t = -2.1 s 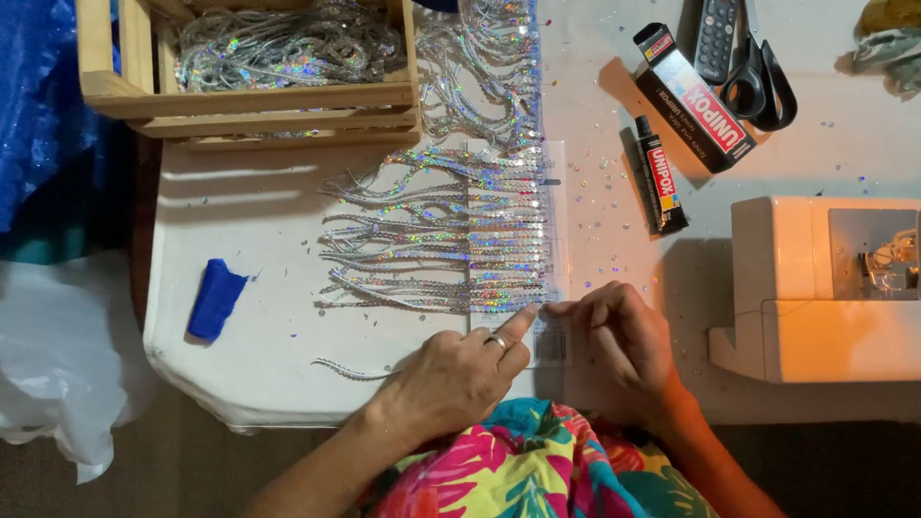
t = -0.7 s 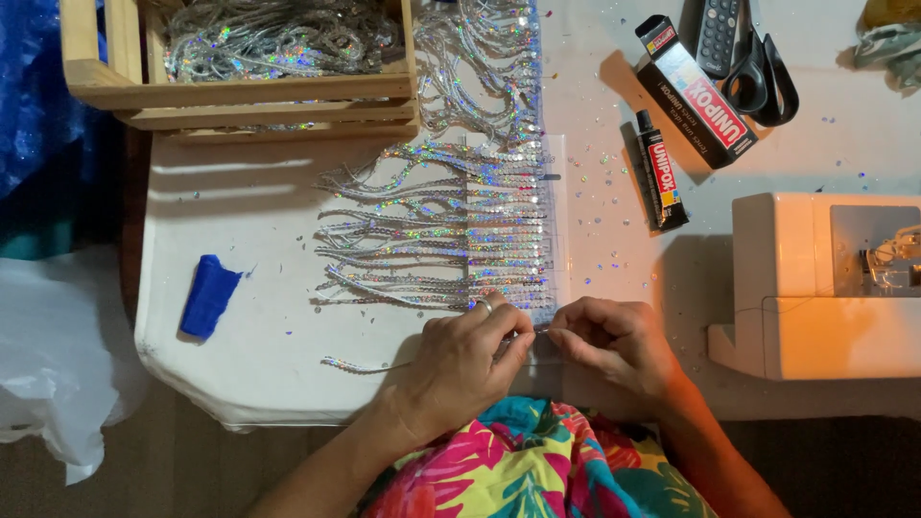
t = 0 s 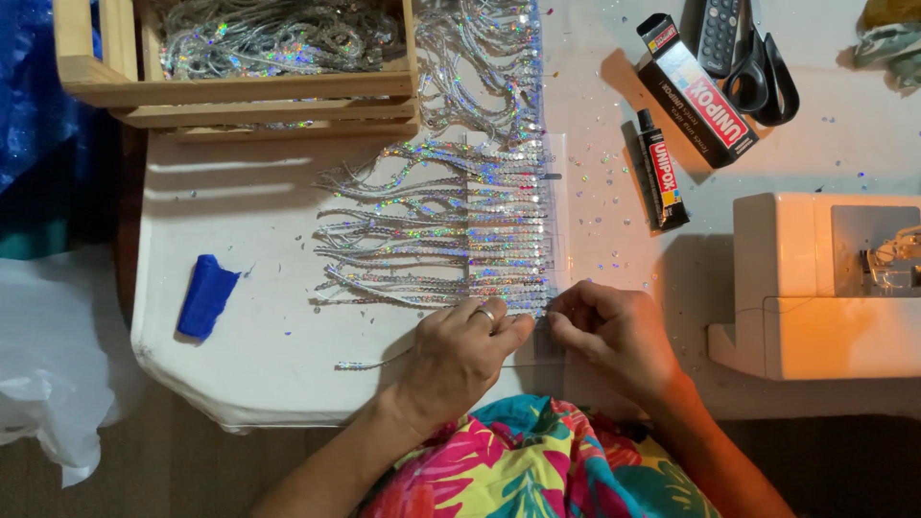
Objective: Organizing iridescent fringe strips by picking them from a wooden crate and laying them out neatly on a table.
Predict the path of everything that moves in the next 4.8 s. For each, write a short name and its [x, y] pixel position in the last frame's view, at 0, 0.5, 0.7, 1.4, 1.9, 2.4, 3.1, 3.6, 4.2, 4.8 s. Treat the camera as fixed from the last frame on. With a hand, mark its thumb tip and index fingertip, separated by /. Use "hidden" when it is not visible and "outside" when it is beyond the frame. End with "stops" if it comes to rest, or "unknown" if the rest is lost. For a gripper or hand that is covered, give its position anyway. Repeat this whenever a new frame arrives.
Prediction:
iridescent silver sequin strip: [400, 357] [402, 354] [403, 353] [389, 360] [422, 320] [428, 325] stops
iridescent silver sequin strip: hidden hidden hidden hidden hidden hidden hidden outside [347, 193] [399, 357]
left hand: [518, 321]/[526, 325] [510, 320]/[532, 320] [511, 321]/[533, 318] [489, 318]/[508, 303] [341, 264]/[339, 256] [211, 40]/[218, 42] [298, 73]/[317, 85] [267, 21]/[267, 23] [157, 187]/[109, 182] [521, 343]/[513, 343]
right hand: [555, 319]/[559, 322] [559, 320]/[562, 320] [569, 328]/[561, 320] [555, 341]/[545, 320] [556, 339]/[545, 319] [549, 332]/[543, 320] [552, 330]/[543, 322] [553, 330]/[543, 317] [551, 332]/[542, 312] [576, 328]/[586, 329]

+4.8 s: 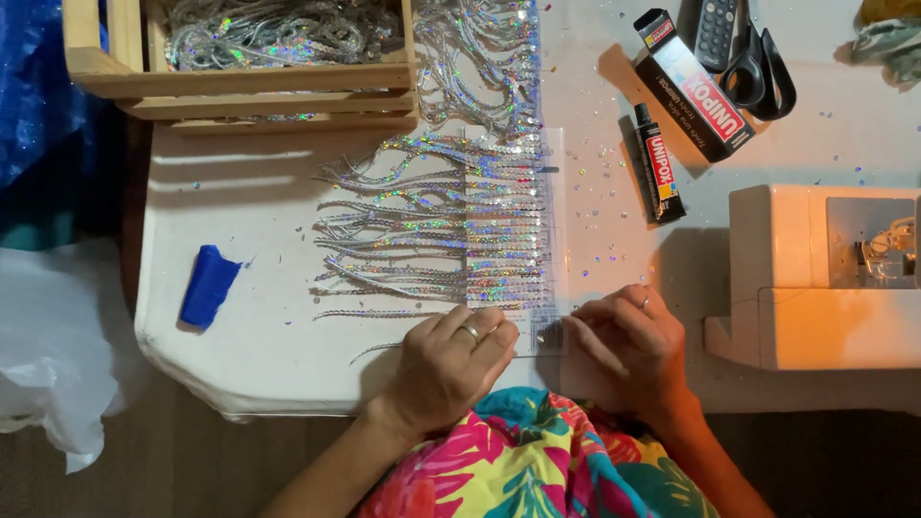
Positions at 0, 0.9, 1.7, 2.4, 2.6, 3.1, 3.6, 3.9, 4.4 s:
iridescent silver sequin strip: [396, 345] [409, 344] stops
left hand: [516, 332]/[508, 331] [536, 363]/[535, 352] [517, 350]/[539, 352] [528, 358]/[540, 358] [528, 361]/[541, 359] [532, 354]/[542, 360] [529, 358]/[539, 357] [529, 355]/[541, 359] [532, 345]/[540, 343]
right hand: [571, 318]/[582, 319] [567, 339]/[562, 352] [580, 337]/[570, 337] [564, 345]/[563, 361] [566, 346]/[568, 362] [596, 340]/[575, 340] [576, 344]/[564, 353] [572, 347]/[550, 336] [570, 333]/[569, 343]

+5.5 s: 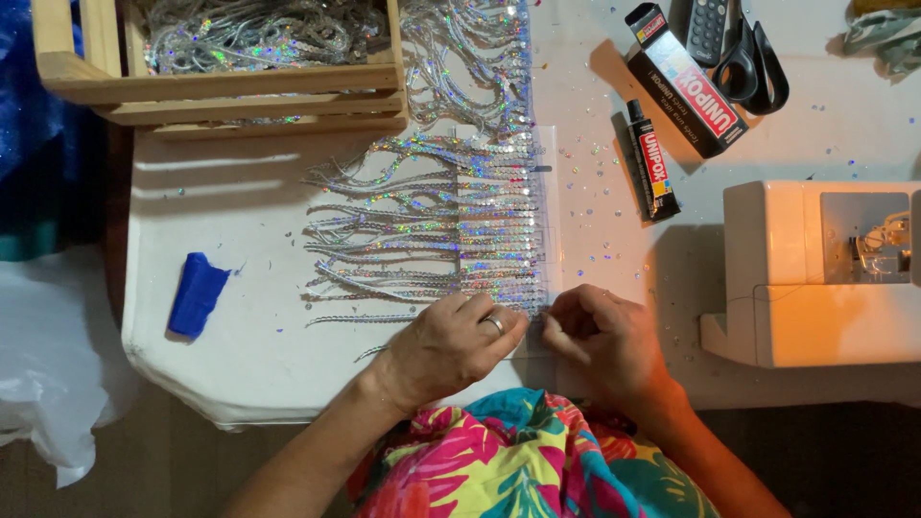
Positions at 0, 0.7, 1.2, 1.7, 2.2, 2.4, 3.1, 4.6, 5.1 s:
iridescent silver sequin strip: [383, 350] [381, 349] [455, 319] [422, 318] stops
left hand: [522, 323]/[514, 322] [519, 322]/[518, 319] [420, 325]/[431, 325] [336, 321]/[349, 319] [229, 241]/[218, 238] [240, 31]/[243, 31] [327, 73]/[333, 60] unknown
right hand: [549, 320]/[556, 318] [558, 324]/[579, 352] [553, 332]/[576, 342] [558, 328]/[576, 339] [535, 335]/[568, 350] [553, 333]/[574, 354] [543, 339]/[571, 362] [544, 336]/[556, 339] [555, 334]/[557, 335]

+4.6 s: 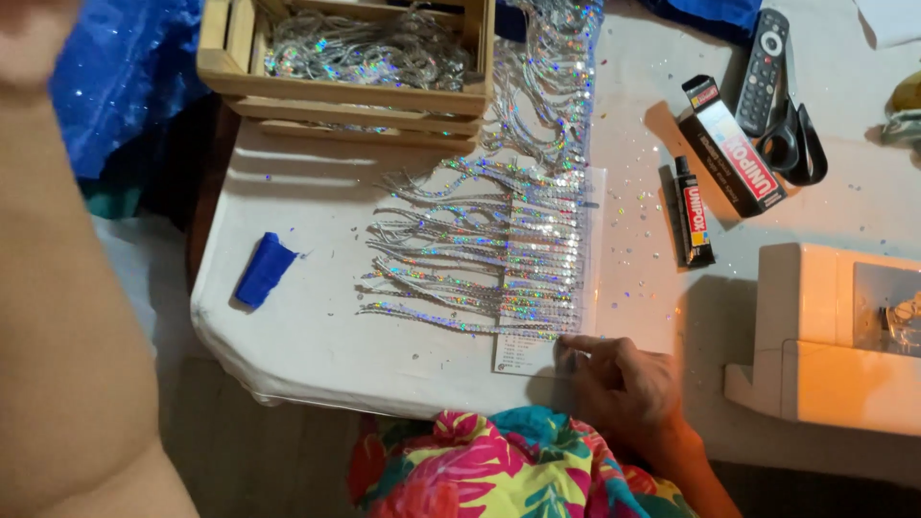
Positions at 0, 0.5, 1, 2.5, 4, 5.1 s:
right hand: [576, 356]/[587, 360] [587, 356]/[589, 357] [602, 361]/[610, 365] [584, 378]/[573, 389] [584, 378]/[578, 380] [575, 355]/[576, 345]

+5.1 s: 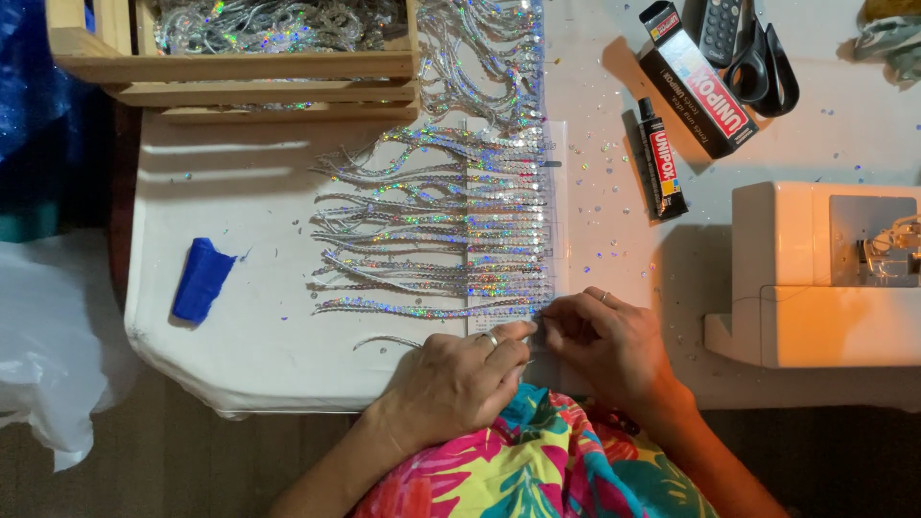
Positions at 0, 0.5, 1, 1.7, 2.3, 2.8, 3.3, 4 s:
iridescent silver sequin strip: [413, 345] [410, 340] [409, 338] [410, 336] [409, 336] [404, 336] [446, 318] [427, 326]
left hand: [515, 365]/[512, 361] [516, 353]/[513, 350] [512, 341]/[519, 328] [500, 333]/[527, 322] [500, 332]/[522, 323] [499, 329]/[517, 324] [433, 314]/[442, 296] [182, 99]/[184, 98]
right hand: [549, 325]/[549, 315] [552, 363]/[549, 355] [564, 328]/[565, 335] [553, 321]/[559, 324] [572, 325]/[603, 335] [556, 327]/[589, 333] [554, 331]/[588, 344] [542, 348]/[566, 344]

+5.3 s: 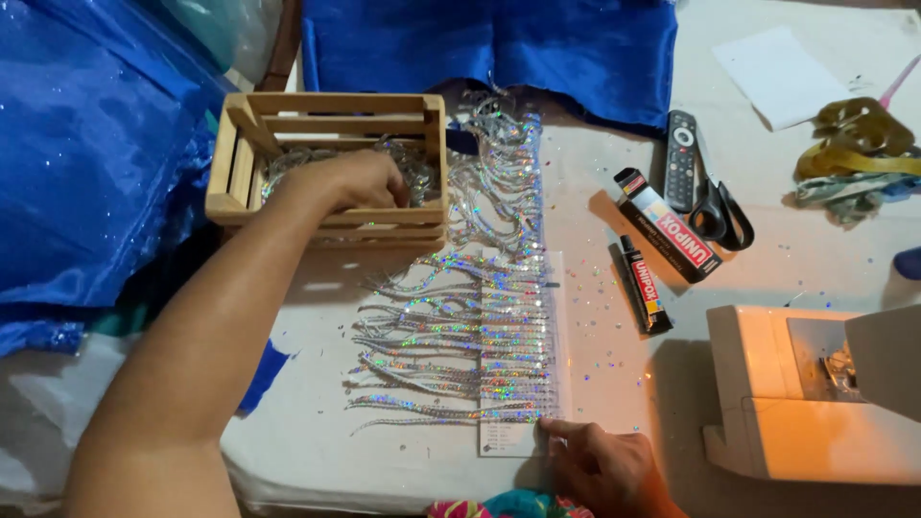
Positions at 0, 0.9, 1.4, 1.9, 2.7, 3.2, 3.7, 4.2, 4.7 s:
iridescent silver sequin strip: hidden [380, 199] [247, 117] [313, 274] [393, 462] [396, 465] [399, 464] [399, 460] [413, 472]
left hand: [386, 212]/[402, 215] [373, 198]/[383, 194] [238, 57]/[248, 49] unknown
right hand: [556, 448]/[555, 432] [554, 439]/[548, 425] [552, 442]/[547, 424] [555, 439]/[552, 438] [550, 450]/[543, 425] [555, 445]/[556, 439] [570, 441]/[577, 447] [589, 441]/[608, 440] [546, 466]/[545, 460]

